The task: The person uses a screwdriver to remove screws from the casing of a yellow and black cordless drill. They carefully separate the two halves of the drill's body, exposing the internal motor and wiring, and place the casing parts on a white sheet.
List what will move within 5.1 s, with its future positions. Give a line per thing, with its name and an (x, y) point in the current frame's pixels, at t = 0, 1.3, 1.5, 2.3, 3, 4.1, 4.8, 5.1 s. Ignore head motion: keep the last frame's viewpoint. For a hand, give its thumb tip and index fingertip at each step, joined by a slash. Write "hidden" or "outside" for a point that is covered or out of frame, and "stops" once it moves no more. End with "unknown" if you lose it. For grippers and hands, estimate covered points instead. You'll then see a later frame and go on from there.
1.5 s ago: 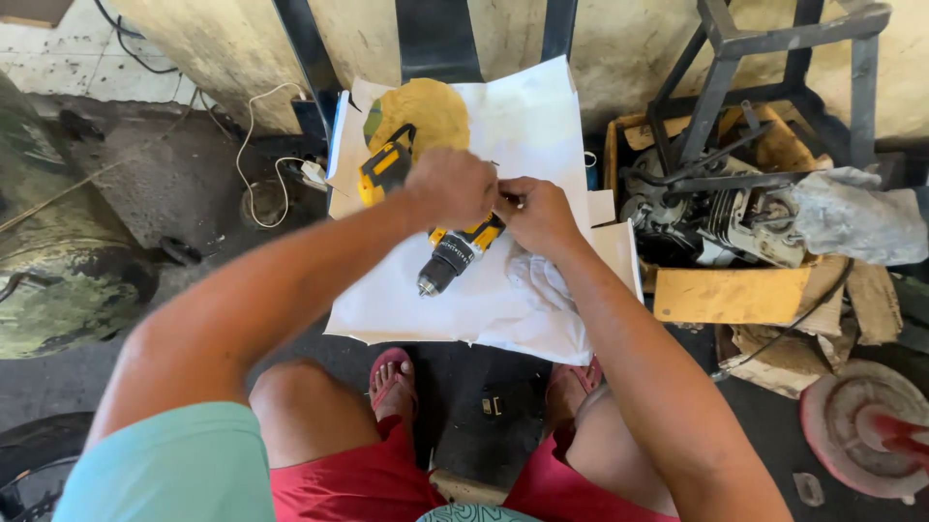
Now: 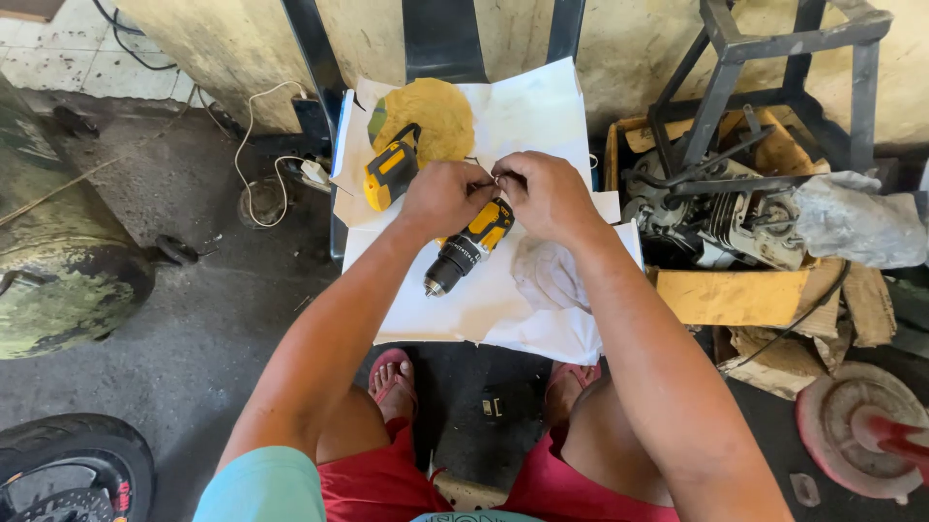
small metal L-shaped screwdriver key: (496, 178) (478, 178) (476, 181) hidden hidden (480, 174) (475, 179) (469, 175)
right hand: (503, 176)/(496, 172) (495, 184)/(493, 189) (498, 179)/(493, 196) (492, 190)/(497, 187) (487, 169)/(504, 193) (482, 172)/(522, 178) (484, 183)/(506, 192) (475, 188)/(493, 208)

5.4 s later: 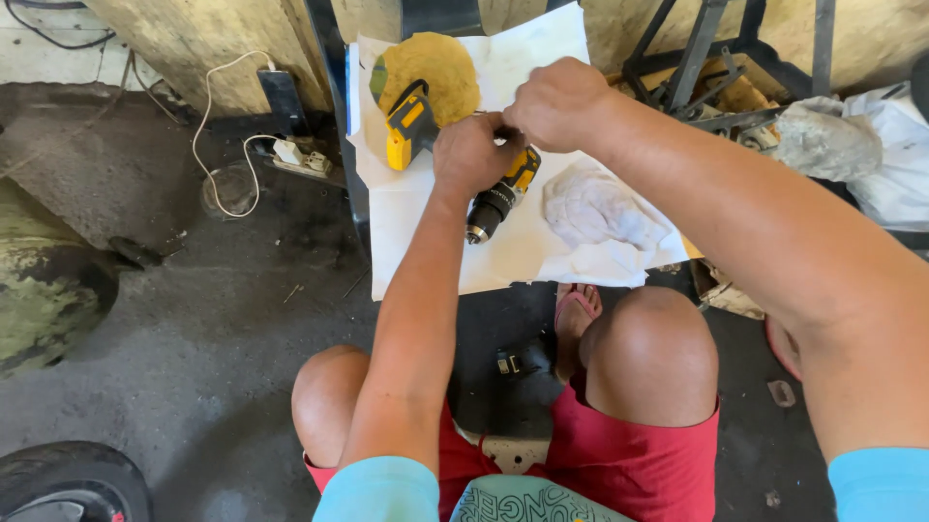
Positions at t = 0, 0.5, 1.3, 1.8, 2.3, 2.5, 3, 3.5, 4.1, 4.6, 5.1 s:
yellow and black cordless drill: (482, 178) (481, 178) (480, 178) (481, 179) (480, 177) (478, 177) (478, 177) (479, 174) (479, 173) (481, 168) (470, 152)
small metal L-shaped screwdriver key: (493, 115) (527, 111) (537, 115) (524, 112) (517, 108) (518, 111) (521, 111) (520, 108) (524, 119) (526, 117) (545, 138)
left hand: (520, 137)/(515, 133) (514, 133)/(510, 137) (513, 137)/(509, 133) (509, 132)/(512, 131) (516, 136)/(506, 135) (508, 135)/(514, 135) (521, 137)/(511, 136) (515, 138)/(515, 132) (515, 141)/(510, 141) (521, 139)/(517, 130) (482, 144)/(459, 184)
right hand: (529, 127)/(523, 129) (515, 118)/(514, 108) (528, 118)/(521, 99) (517, 112)/(508, 107) (522, 112)/(523, 111) (522, 112)/(520, 115) (520, 112)/(517, 113) (522, 115)/(511, 97) (521, 117)/(511, 109) (528, 103)/(518, 96) (543, 144)/(535, 143)

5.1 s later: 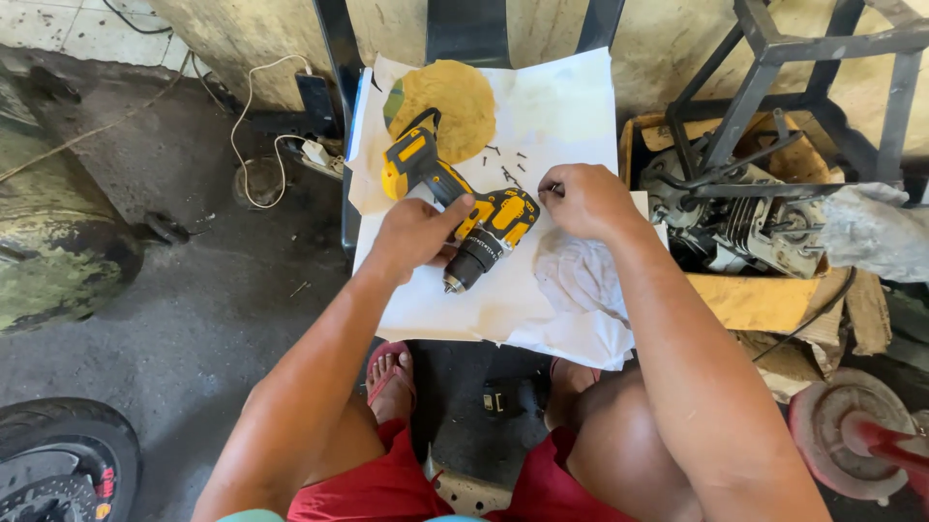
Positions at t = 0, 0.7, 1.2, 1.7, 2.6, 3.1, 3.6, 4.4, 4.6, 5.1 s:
yellow and black cordless drill: (462, 200) (500, 184) (469, 163) (402, 142) (417, 133) (451, 149) (469, 192) (486, 201) (486, 210) (486, 217)
small metal L-shaped screwdriver key: (550, 190) (570, 160) (585, 155) (592, 156) hidden hidden hidden hidden hidden hidden
left hand: (472, 196)/(449, 228) (504, 160)/(518, 153) (490, 166)/(487, 132) (449, 141)/(415, 107) (458, 159)/(439, 130) (458, 237)/(451, 167) (381, 160)/(438, 162) (413, 176)/(461, 170) (430, 191)/(462, 193) (437, 213)/(458, 199)
right hand: (547, 197)/(540, 193) (567, 154)/(564, 149) (578, 147)/(578, 146) (580, 159)/(581, 151) (465, 248)/(493, 145) (512, 230)/(522, 164) (500, 255)/(525, 194) (509, 256)/(545, 198) (500, 258)/(540, 203) (502, 256)/(541, 202)

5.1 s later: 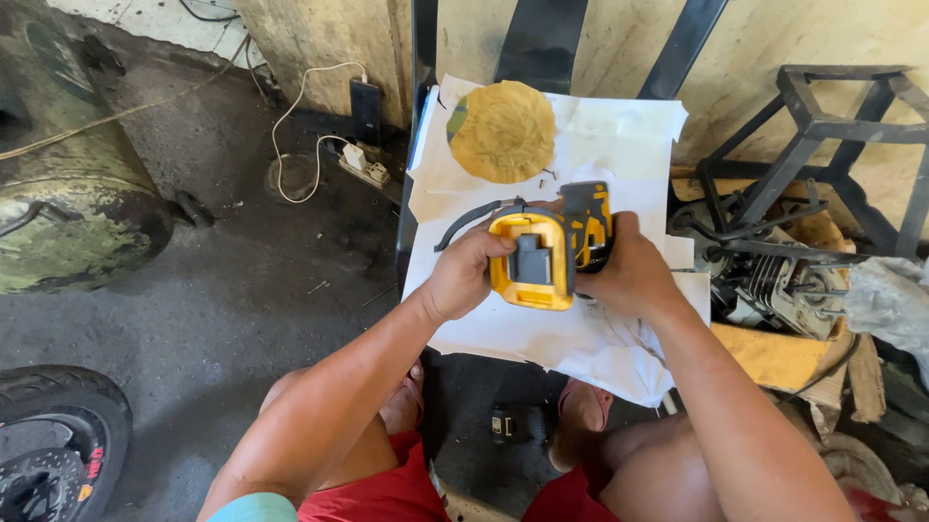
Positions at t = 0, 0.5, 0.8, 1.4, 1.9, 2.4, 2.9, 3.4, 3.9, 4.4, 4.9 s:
yellow and black cordless drill: (555, 246) (556, 222) (545, 219) (532, 225) (509, 220) (504, 220) (504, 221) (521, 232) (512, 230) (497, 229) (499, 227)
left hand: (513, 237)/(533, 226) (453, 222)/(506, 200) (457, 191)/(479, 184) (472, 191)/(482, 195) (469, 192)/(487, 189) (466, 201)/(483, 195) (474, 213)/(470, 205) (451, 195)/(450, 197) (468, 273)/(463, 187) (462, 277)/(444, 188) (464, 273)/(449, 185)
right hand: (564, 284)/(603, 239) (587, 256)/(656, 220) (574, 270)/(635, 228) (553, 279)/(598, 245) (483, 234)/(490, 169) (467, 241)/(477, 180) (469, 230)/(478, 169) (593, 210)/(595, 181) (529, 241)/(534, 168) (458, 282)/(442, 187) (459, 271)/(443, 188)

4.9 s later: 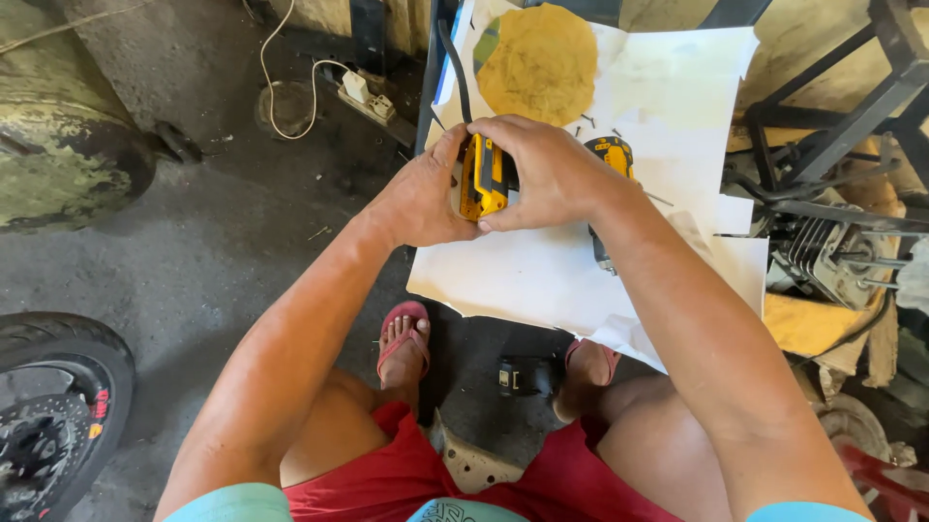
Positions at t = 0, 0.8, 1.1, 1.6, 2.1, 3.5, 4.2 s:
yellow and black cordless drill: (530, 177) (529, 180) (537, 178) (546, 179) (545, 176) (552, 178) (570, 161)
left hand: (485, 229)/(471, 123) (485, 233)/(476, 140) (489, 234)/(472, 131) (515, 217)/(496, 120) (515, 194)/(489, 125) (509, 196)/(495, 114) (522, 165)/(525, 74)
right hand: (483, 230)/(467, 128) (485, 231)/(467, 136) (515, 199)/(511, 92) (565, 211)/(556, 161) (562, 211)/(556, 168) (587, 157)/(595, 147) (639, 131)/(624, 124)

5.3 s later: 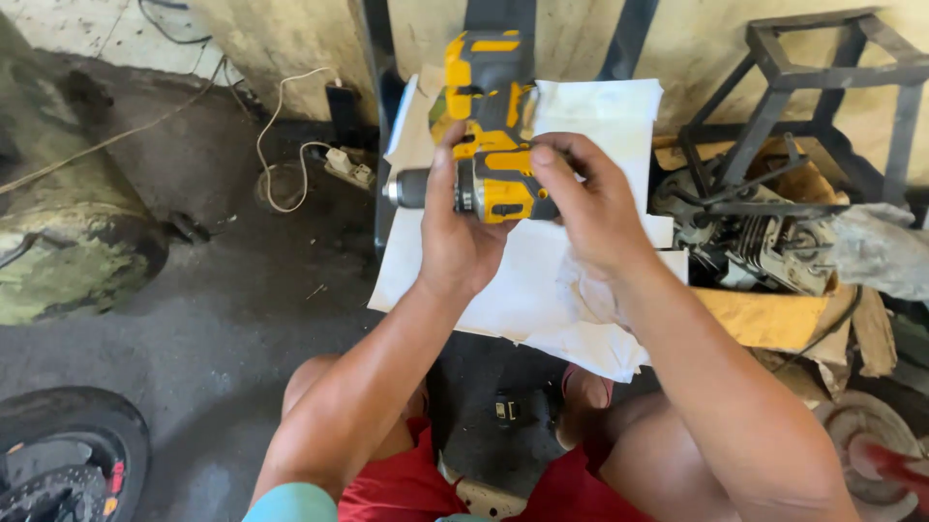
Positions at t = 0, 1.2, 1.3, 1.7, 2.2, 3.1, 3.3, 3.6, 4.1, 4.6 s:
yellow and black cordless drill: (486, 145) (537, 192) (531, 210) (510, 212) (509, 209) (450, 180) (457, 188) (436, 196) (413, 189) (472, 211)
left hand: (437, 158)/(460, 125) (430, 142)/(488, 141) (429, 150)/(493, 163) (440, 148)/(494, 167) (433, 154)/(480, 169) (390, 150)/(426, 148) (387, 159)/(419, 149) (348, 163)/(398, 129) (386, 175)/(395, 161) (374, 178)/(408, 171)
right hand: (540, 149)/(535, 142) (547, 225)/(576, 168) (550, 258)/(565, 188) (533, 246)/(555, 191) (532, 248)/(527, 169) (507, 239)/(434, 212) (523, 273)/(441, 209) (515, 268)/(425, 176) (514, 243)/(423, 175) (549, 242)/(483, 155)

